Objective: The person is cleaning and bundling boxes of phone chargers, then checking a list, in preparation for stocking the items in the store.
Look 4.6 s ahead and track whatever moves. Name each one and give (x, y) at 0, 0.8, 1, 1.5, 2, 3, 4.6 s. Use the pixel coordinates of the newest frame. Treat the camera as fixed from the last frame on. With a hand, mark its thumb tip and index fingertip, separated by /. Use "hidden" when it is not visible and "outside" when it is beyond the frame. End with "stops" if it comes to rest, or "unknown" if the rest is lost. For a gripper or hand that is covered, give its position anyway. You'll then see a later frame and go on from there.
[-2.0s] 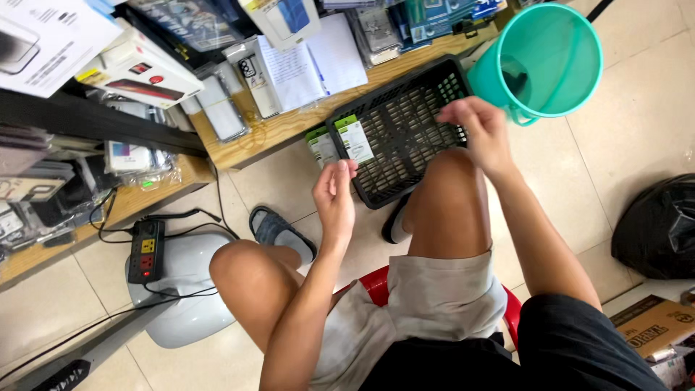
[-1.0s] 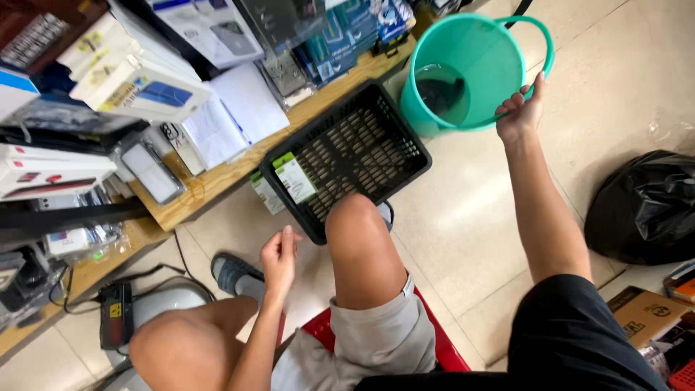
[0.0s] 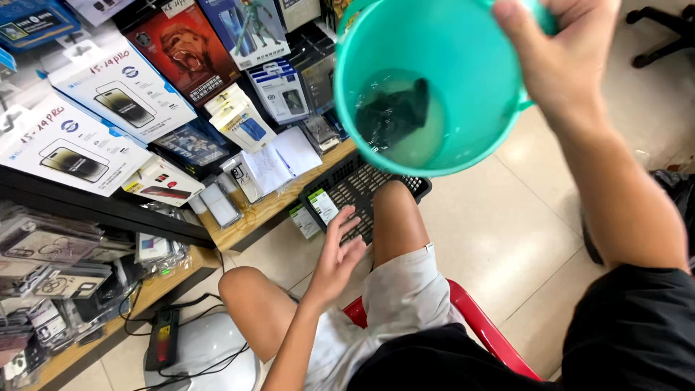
teal plastic bucket: (426, 85) (320, 309) (329, 308) (345, 295) (347, 285) (329, 299) (329, 299)
dark cleaning cloth: (393, 113) (393, 113) (393, 113) (393, 113) (393, 113) (317, 281) (296, 273)
left hand: (357, 242)/(348, 209) (356, 348)/(338, 344) (363, 344)/(347, 346) (370, 339)/(354, 334) (365, 337)/(349, 337) (331, 376)/(314, 374) (318, 274)/(317, 273)
right hand: (475, 7)/(537, 57) (332, 358)/(343, 338) (329, 302)/(326, 291) (312, 237)/(301, 220) (323, 267)/(316, 253) (315, 273)/(306, 262) (297, 266)/(302, 271)

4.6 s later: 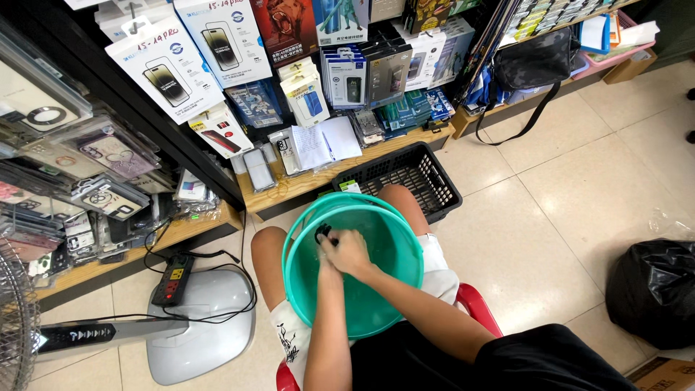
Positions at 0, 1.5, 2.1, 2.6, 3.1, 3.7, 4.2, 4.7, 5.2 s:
dark cleaning cloth: (325, 234) (341, 236) (341, 236) (340, 258) (346, 255) (342, 251) (343, 268) (337, 259) (342, 223)
left hand: (337, 251)/(336, 251) (326, 227)/(335, 229) (335, 227)/(334, 232) (321, 243)/(316, 251) (322, 240)/(318, 244) (310, 241)/(311, 234) (308, 241)/(312, 234) (311, 236)/(315, 229) (347, 241)/(340, 234)
right hand: (327, 228)/(329, 236) (338, 209)/(341, 217) (347, 213)/(353, 218) (361, 260)/(361, 260) (357, 261)/(363, 258) (359, 228)/(351, 231) (356, 273)/(354, 268) (341, 248)/(349, 248) (350, 207)/(345, 208)

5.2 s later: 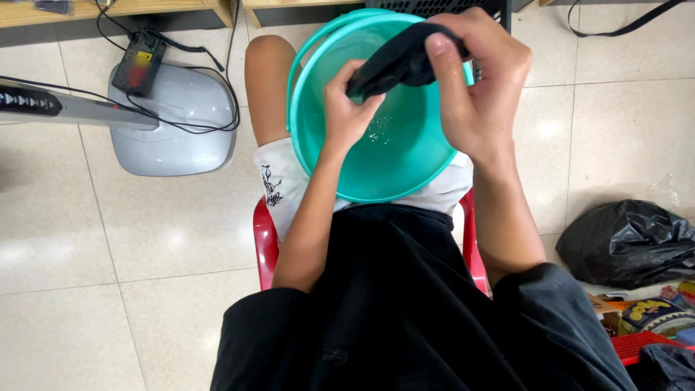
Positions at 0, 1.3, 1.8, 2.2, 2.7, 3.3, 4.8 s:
dark cleaning cloth: (400, 59) (379, 77) (363, 93) (371, 96) (369, 91) (370, 80) (368, 89)
left hand: (380, 89)/(375, 75) (348, 61)/(352, 62) (342, 52)/(348, 58) (382, 37)/(395, 33) (373, 32)/(385, 27) (369, 22)/(364, 31) (349, 41)/(349, 35)
right hand: (440, 35)/(426, 34) (387, 74)/(399, 53) (376, 128)/(395, 89) (381, 109)/(360, 92) (357, 109)/(370, 109) (361, 98)/(378, 99) (373, 109)/(384, 112)

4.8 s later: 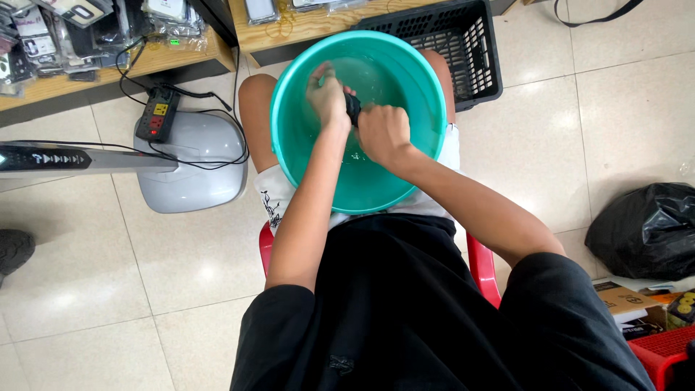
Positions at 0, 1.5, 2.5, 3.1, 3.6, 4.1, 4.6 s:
dark cleaning cloth: (353, 109) (356, 122) (358, 151) (352, 114) (352, 125) (369, 118) (359, 129)
left hand: (329, 69)/(329, 63) (326, 77)/(325, 67) (362, 130)/(364, 133) (343, 128)/(337, 125) (366, 144)/(334, 138) (366, 132)/(356, 110) (358, 133)/(358, 119)
right hand: (360, 127)/(370, 127) (348, 136)/(357, 120) (353, 173)/(364, 173) (369, 118)/(382, 117) (365, 133)/(371, 121) (360, 155)/(357, 123) (351, 165)/(362, 156)

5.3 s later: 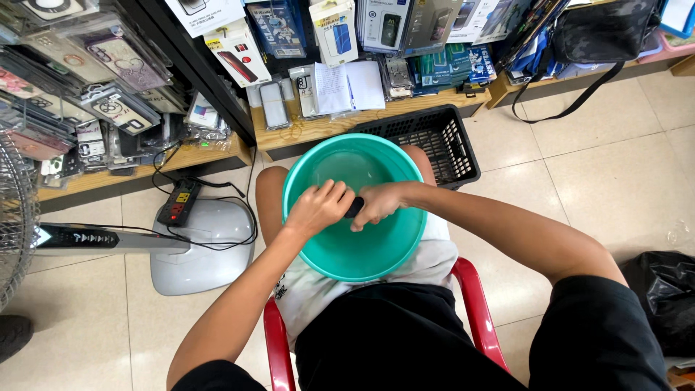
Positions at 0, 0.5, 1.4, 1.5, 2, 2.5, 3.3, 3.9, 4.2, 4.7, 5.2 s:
dark cleaning cloth: (354, 206) (350, 193) (353, 202) (349, 204) (354, 196) (368, 219) (356, 199) (356, 203) (358, 197) (357, 191) (363, 226)
left hand: (347, 190)/(340, 201) (352, 201)/(341, 203) (355, 212)/(348, 194) (354, 213)/(342, 184) (341, 207)/(351, 185) (353, 199)/(350, 211) (376, 207)/(359, 217) (363, 216)/(340, 188) (359, 231)/(357, 209) (355, 219)/(351, 204) (352, 216)/(370, 230)
right hand: (352, 229)/(368, 222) (363, 187)/(372, 190) (361, 191)/(359, 189) (358, 192)/(353, 187) (351, 208)/(363, 217) (359, 238)/(386, 227) (361, 186)/(368, 187) (364, 213)/(365, 186) (349, 208)/(360, 193) (352, 196)/(362, 187) (379, 196)/(367, 197)

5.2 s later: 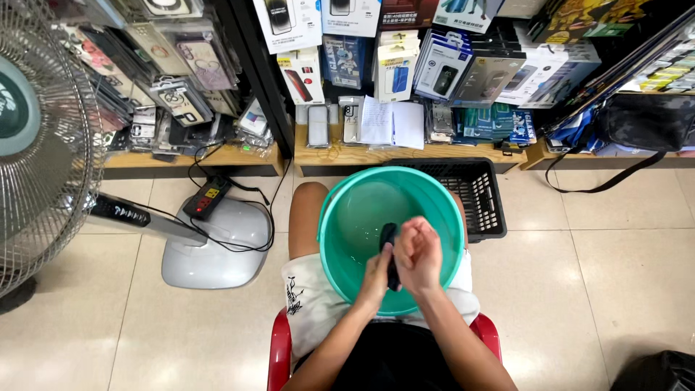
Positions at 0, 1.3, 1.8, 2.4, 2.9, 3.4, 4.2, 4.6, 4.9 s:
teal plastic bucket: (391, 241) (388, 224) (443, 170) (631, 172) (584, 175) (561, 171) (536, 161) stops
dark cleaning cloth: (390, 252) (254, 262) (292, 215) (356, 197) (374, 205) (377, 206) (383, 185) stops
left hand: (381, 240)/(396, 257) (224, 253)/(271, 247) (269, 202)/(309, 201) (348, 181)/(361, 190) (372, 187)/(371, 206) (376, 190)/(376, 209) (377, 178)/(371, 171) (379, 181)/(374, 171) (380, 181)/(377, 170)
right hand: (417, 226)/(404, 224) (423, 218)/(425, 215) (551, 152)/(555, 151) outside (627, 172)/(631, 183) (603, 199)/(601, 206) (393, 185)/(397, 175) (394, 188)/(397, 183) (408, 179)/(403, 176)

